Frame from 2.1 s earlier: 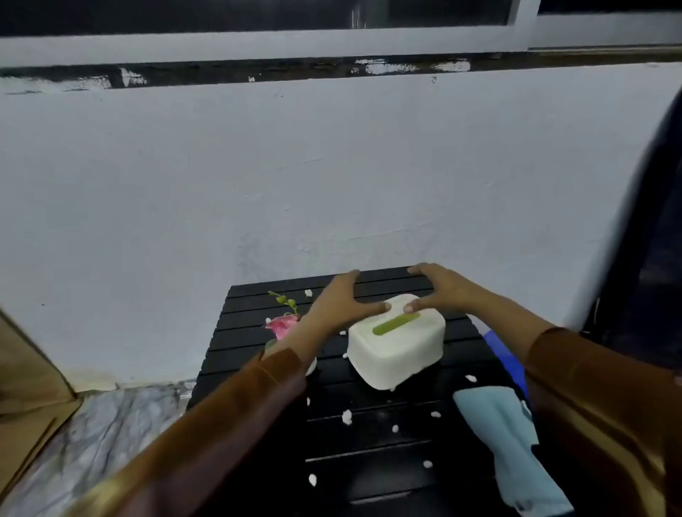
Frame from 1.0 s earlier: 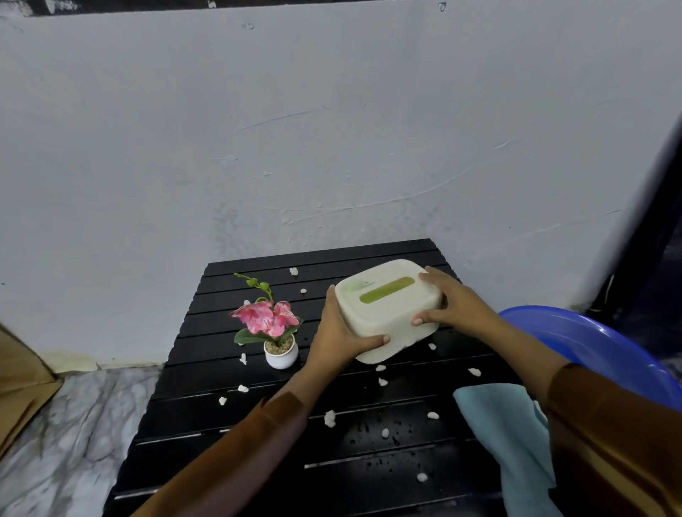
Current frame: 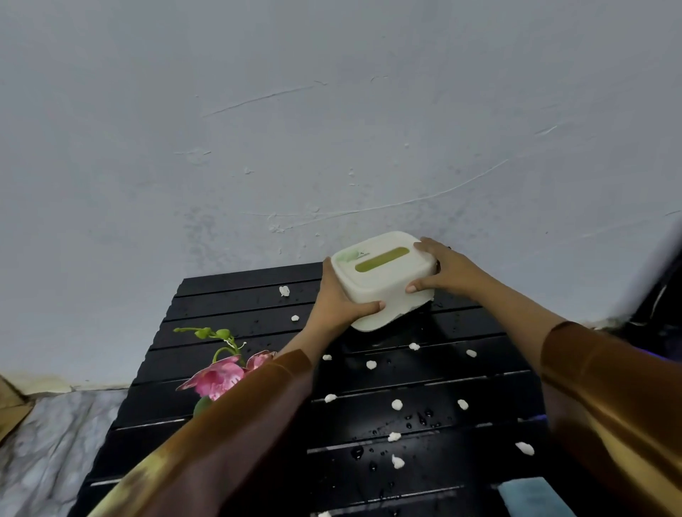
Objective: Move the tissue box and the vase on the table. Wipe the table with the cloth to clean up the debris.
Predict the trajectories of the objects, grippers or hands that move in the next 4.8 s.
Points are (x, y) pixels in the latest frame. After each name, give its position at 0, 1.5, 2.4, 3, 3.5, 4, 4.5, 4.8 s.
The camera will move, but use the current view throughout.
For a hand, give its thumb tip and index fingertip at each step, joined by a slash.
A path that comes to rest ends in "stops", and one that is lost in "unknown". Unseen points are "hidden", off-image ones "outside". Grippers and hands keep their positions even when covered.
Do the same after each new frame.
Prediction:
small white vase with pink orchid: (222, 381) (222, 381) (246, 308) (247, 302) (242, 310) stops
light blue cloth: (535, 500) (535, 500) (535, 500) (535, 500) (535, 500) (535, 500) (535, 500) (563, 516)
left hand: (387, 306)/(349, 262) (117, 449)/(86, 403) (173, 380)/(137, 357) (177, 376)/(143, 354) (185, 391)/(150, 366) (317, 488)/(275, 417) outside outside
right hand: (406, 286)/(414, 240) (245, 466)/(290, 385) (241, 337)/(260, 322) (244, 325)/(258, 317) (278, 350)/(295, 319) (432, 459)/(445, 401) outside/(577, 507) outside

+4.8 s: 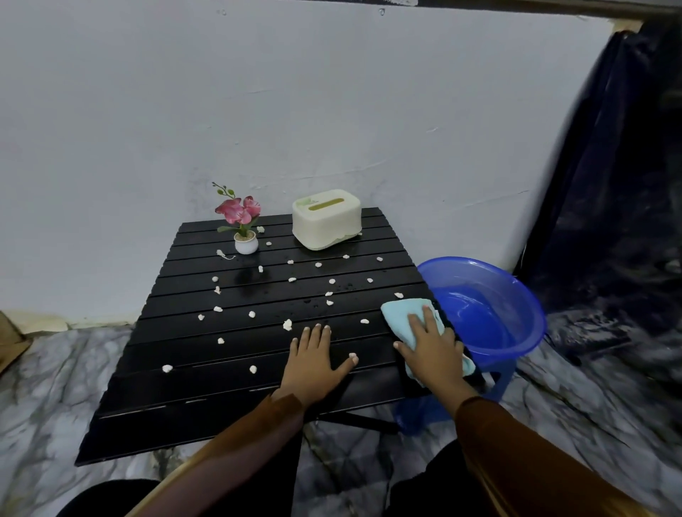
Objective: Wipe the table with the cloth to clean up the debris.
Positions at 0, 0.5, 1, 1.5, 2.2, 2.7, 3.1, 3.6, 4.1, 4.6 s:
light blue cloth: (418, 330) (416, 329) (347, 322) (170, 380) (217, 344) (171, 362) (266, 321) (220, 339) (149, 311) (234, 282)
left hand: (354, 352)/(326, 320) (352, 352)/(323, 318) (258, 356)/(233, 325) (120, 411)/(93, 388) (139, 390)/(120, 364) (143, 380)/(124, 354) (145, 377)/(124, 348) (146, 370)/(128, 341) (145, 345)/(137, 320) (153, 328)/(144, 306)
right hand: (395, 341)/(411, 312) (399, 334)/(412, 312) (336, 326)/(345, 307) (163, 384)/(171, 354) (209, 349)/(222, 327) (163, 366)/(179, 344) (263, 324)/(275, 309) (218, 341)/(229, 323) (143, 310)/(154, 296) (233, 284)/(243, 276)

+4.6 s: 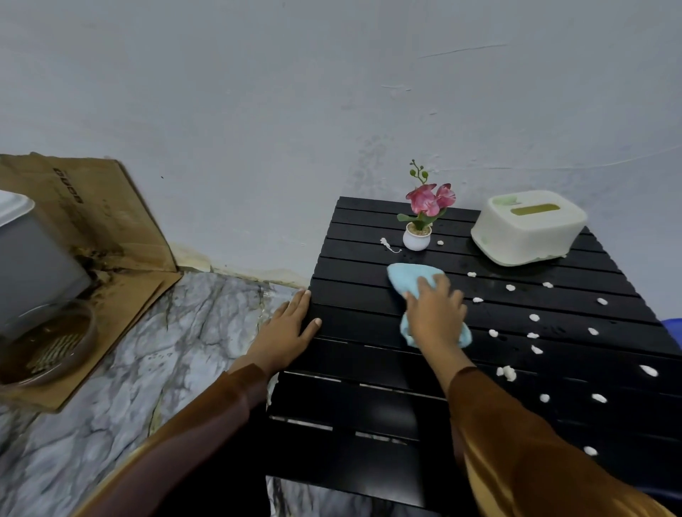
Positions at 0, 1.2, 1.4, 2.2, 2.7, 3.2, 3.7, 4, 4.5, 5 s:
small white vase with pink orchid: (422, 216) (422, 216) (422, 216) (422, 216) (422, 216) (422, 216) (422, 216) (431, 209) (349, 172) (332, 176)
light blue cloth: (420, 292) (394, 271) (375, 269) (348, 258) (422, 274) (451, 275) (459, 264) (457, 267) (346, 259) (401, 231)
left hand: (318, 319)/(308, 288) (331, 293)/(319, 264) (331, 291)/(320, 262) (332, 290)/(320, 261) (332, 301)/(318, 272) (381, 285)/(363, 259) (425, 247)/(406, 230) (431, 233)/(413, 232) (353, 195)/(333, 191) (338, 199)/(321, 197)
right hand: (411, 291)/(420, 281) (378, 269)/(395, 254) (360, 268)/(376, 253) (335, 256)/(346, 242) (410, 270)/(423, 265) (439, 270)/(449, 264) (447, 261)/(455, 249) (446, 263)/(452, 251) (334, 255)/(343, 242) (389, 231)/(403, 221)

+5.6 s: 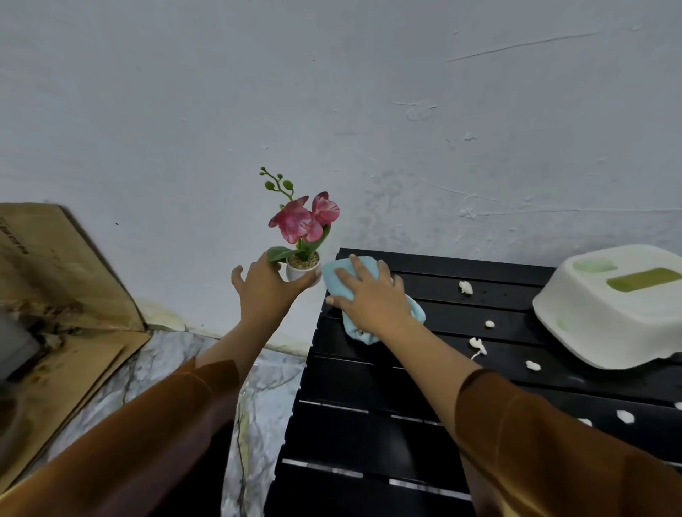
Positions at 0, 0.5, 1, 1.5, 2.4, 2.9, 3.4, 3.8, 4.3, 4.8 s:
small white vase with pink orchid: (303, 242) (328, 246) (354, 255) (393, 263) (440, 282) stops
light blue cloth: (356, 288) (430, 275) (457, 289) (464, 307) (500, 338) (567, 413) outside outside outside outside
left hand: (316, 263)/(292, 257) (341, 267)/(317, 257) (363, 273)/(339, 263) (404, 285)/(383, 279) (445, 317)/(413, 291) (401, 372)/(353, 326) outside/(262, 501) outside/(256, 514) outside outside
right hand: (330, 295)/(337, 265) (407, 272)/(433, 263) (445, 276)/(466, 271) (452, 309)/(467, 297) (493, 342)/(506, 330) (586, 408)/(579, 390) outside outside/(564, 515) outside outside

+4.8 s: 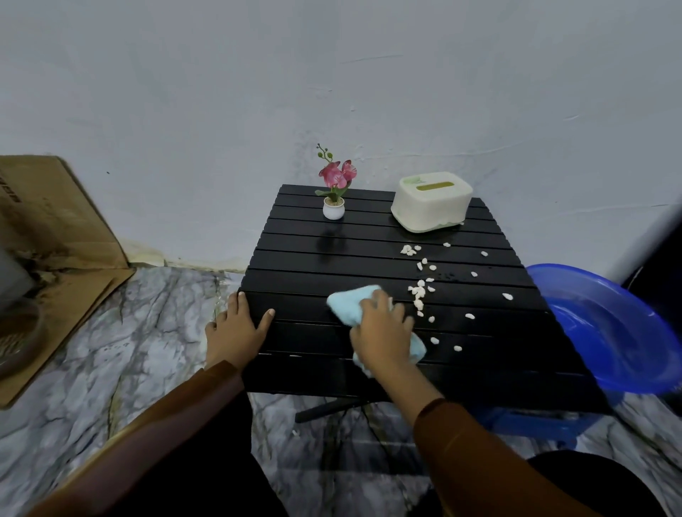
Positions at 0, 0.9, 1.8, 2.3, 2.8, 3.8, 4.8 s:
light blue cloth: (360, 316) (417, 318) (393, 286) (369, 281) (383, 256) (420, 240) (420, 247)
left hand: (270, 309)/(240, 291) (271, 304)/(241, 288) (275, 289)/(246, 273) (268, 283)/(248, 269) (268, 278)/(250, 263) (270, 276)/(252, 258) (296, 263)/(278, 243)
right hand: (357, 324)/(366, 304) (415, 324)/(417, 303) (393, 290)/(394, 271) (366, 284)/(370, 266) (381, 262)/(386, 245) (417, 245)/(425, 232) (415, 245)/(420, 238)

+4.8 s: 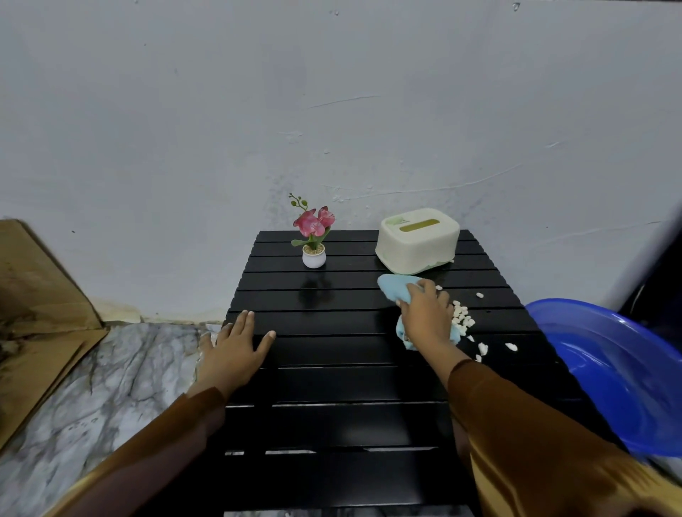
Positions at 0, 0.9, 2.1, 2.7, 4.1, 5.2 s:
cream tissue box: (418, 240) (422, 237) (380, 167) (371, 162) (396, 171) (415, 176)
light blue cloth: (409, 298) (453, 272) (369, 253) (354, 244) (429, 270) (470, 235)
left hand: (271, 329)/(251, 306) (420, 264)/(403, 227) (368, 184)/(356, 154) (358, 179)/(346, 148) (384, 188)/(373, 156) (403, 193)/(393, 162)
right hand: (403, 297)/(409, 287) (451, 272)/(454, 258) (360, 254)/(364, 242) (340, 247)/(348, 231) (428, 260)/(441, 256) (459, 237)/(462, 225)

